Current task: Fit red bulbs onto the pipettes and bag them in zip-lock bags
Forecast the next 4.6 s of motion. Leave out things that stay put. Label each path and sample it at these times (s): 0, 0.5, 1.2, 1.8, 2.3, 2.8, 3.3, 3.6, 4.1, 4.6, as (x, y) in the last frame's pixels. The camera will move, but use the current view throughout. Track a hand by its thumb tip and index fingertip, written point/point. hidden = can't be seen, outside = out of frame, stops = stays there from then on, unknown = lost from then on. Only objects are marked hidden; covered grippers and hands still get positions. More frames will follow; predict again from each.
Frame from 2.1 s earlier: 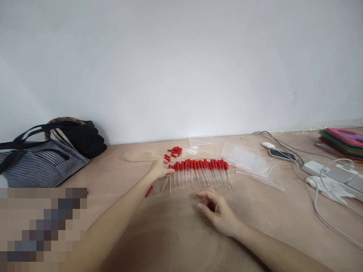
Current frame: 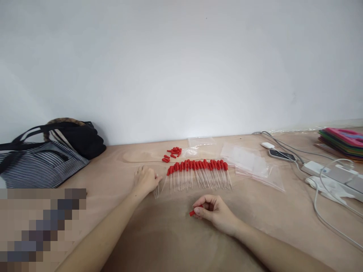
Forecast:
red rubber bulb: (194, 212) (196, 211) (199, 196) (202, 201) (203, 203) (191, 188) (165, 169) stops
clear pipette tube: (158, 185) (168, 189) (190, 197) (189, 202) (189, 205) (179, 193) (160, 184) (164, 186) stops
clear pipette tube: (155, 186) (155, 186) (155, 186) (155, 186) (155, 186) (155, 186) (155, 186) (155, 186) (155, 186) (156, 194)
right hand: (194, 211)/(195, 210) (194, 214)/(198, 211) (201, 199)/(197, 196) (199, 204)/(197, 202) (197, 208)/(194, 207) (199, 205)/(199, 187) (201, 203)/(199, 195) stops

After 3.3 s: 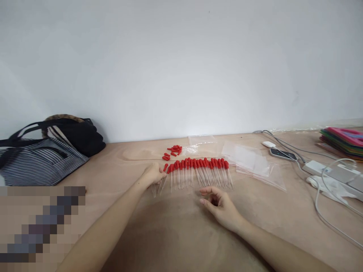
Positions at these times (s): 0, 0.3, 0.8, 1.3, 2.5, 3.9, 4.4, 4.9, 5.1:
red rubber bulb: (148, 184) (148, 184) (147, 185) (154, 185) hidden (183, 192) (182, 195) (183, 198) (183, 199)
clear pipette tube: (155, 184) (155, 184) (155, 184) (156, 192) hidden (193, 197) (196, 197) (196, 199) (196, 200)
left hand: (166, 176)/(163, 179) (167, 175)/(164, 180) (156, 181)/(149, 181) (162, 182)/(155, 185) (197, 156)/(196, 152) (186, 186)/(184, 188) (190, 199)/(189, 193) (191, 203)/(189, 197) (191, 204)/(189, 198)
right hand: (202, 201)/(200, 194) (201, 201)/(200, 194) (201, 202)/(200, 195) (201, 201)/(199, 195) (201, 202)/(199, 195) (198, 203)/(194, 203) (205, 200)/(195, 198) (207, 205)/(196, 201) (207, 206)/(196, 202)

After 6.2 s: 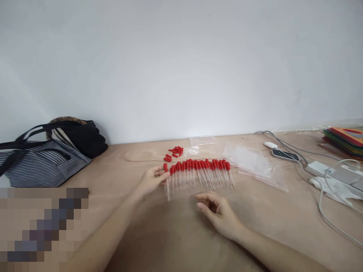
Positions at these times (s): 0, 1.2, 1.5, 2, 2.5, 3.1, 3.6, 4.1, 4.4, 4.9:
clear zip-lock bag: (250, 160) (250, 160) (249, 160) (257, 168) (197, 213) (175, 217) (174, 219) (173, 216) (172, 214) (170, 212)
left hand: (174, 176)/(170, 171) (166, 177)/(160, 178) (165, 176)/(159, 178) (161, 172)/(157, 175) (202, 260)/(200, 183) (189, 235)/(187, 188) (190, 233)/(188, 190) (192, 248)/(189, 192) (184, 226)/(186, 199) (178, 224)/(182, 198)
right hand: (199, 205)/(194, 201) (221, 181)/(220, 184) (238, 166)/(238, 162) (246, 160)/(241, 161) (210, 209)/(200, 215) (192, 211)/(191, 211) (186, 222)/(183, 221) (183, 224)/(185, 214) (184, 215)/(184, 210) (201, 174)/(198, 175)

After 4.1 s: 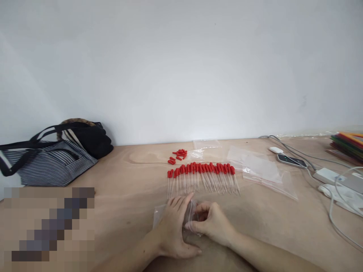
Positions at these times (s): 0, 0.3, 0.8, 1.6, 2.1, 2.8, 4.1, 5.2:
pipettes with red bulbs: hidden hidden hidden (202, 172) (201, 174) (208, 206) (188, 218) (187, 218)
pipettes with red bulbs: hidden (235, 180) (235, 180) (235, 180) (235, 180) (235, 180) (236, 180) (215, 206)
left hand: (197, 254)/(194, 196) (189, 230)/(191, 203) (183, 228)/(187, 202) (182, 228)/(187, 201) (183, 228)/(188, 202) (189, 231)/(192, 200) (193, 234)/(196, 202) (192, 231)/(195, 198)
right hand: (188, 228)/(190, 218) (189, 219)/(189, 214) (205, 178)/(202, 179) (193, 173)/(200, 174) (196, 170)/(200, 174) (209, 201)/(206, 205) (235, 178)/(241, 185) (210, 204)/(214, 197)

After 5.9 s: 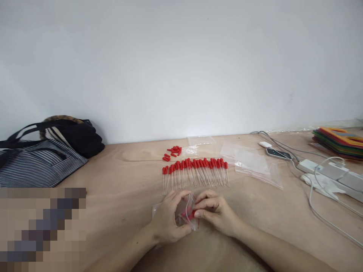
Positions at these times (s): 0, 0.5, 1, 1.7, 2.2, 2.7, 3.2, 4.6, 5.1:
clear zip-lock bag: (179, 212) (179, 215) (179, 215) (180, 216) (179, 216) (178, 217) (176, 218) stops
pipettes with red bulbs: (227, 175) (227, 175) (226, 172) (208, 201) (196, 216) (186, 229) (184, 232) (181, 234) (181, 233)
pipettes with red bulbs: hidden hidden hidden hidden (225, 174) (225, 174) (225, 174) (212, 196) (193, 216)
left hand: (191, 227)/(193, 197) (190, 234)/(193, 198) (195, 247)/(195, 199) (194, 242)/(195, 198) (194, 241)/(194, 198) (193, 240)/(194, 200) (192, 247)/(194, 199) stops
right hand: (195, 218)/(193, 219) (227, 171)/(233, 177) (221, 167)/(227, 169) (203, 204)/(204, 201) (206, 210)/(206, 208) (196, 227)/(193, 227) (229, 173)/(231, 179) (217, 184)/(215, 185) (201, 210)/(199, 209)

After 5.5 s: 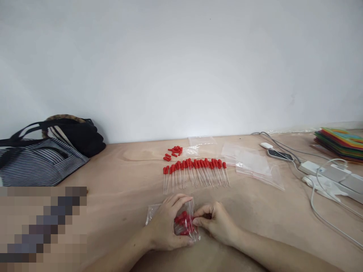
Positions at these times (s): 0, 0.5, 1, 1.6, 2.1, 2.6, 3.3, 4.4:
clear zip-lock bag: (175, 219) (172, 221) (172, 220) (175, 220) (176, 219) (176, 219) (173, 226) (192, 222)
pipette with red bulb: (226, 175) (226, 175) (228, 172) (217, 192) (203, 195) (192, 211) hidden hidden
left hand: (190, 246)/(194, 201) (190, 249)/(193, 200) (184, 249)/(190, 201) (189, 243)/(193, 201) (193, 243)/(195, 202) (192, 241)/(194, 202) (183, 204)/(184, 196) (187, 189)/(191, 186)
right hand: (194, 223)/(193, 227) (201, 206)/(203, 206) (226, 167)/(226, 167) (218, 185)/(215, 178) (205, 191)/(210, 187) (194, 207)/(199, 208) (199, 209)/(201, 211) (200, 189)/(202, 191)

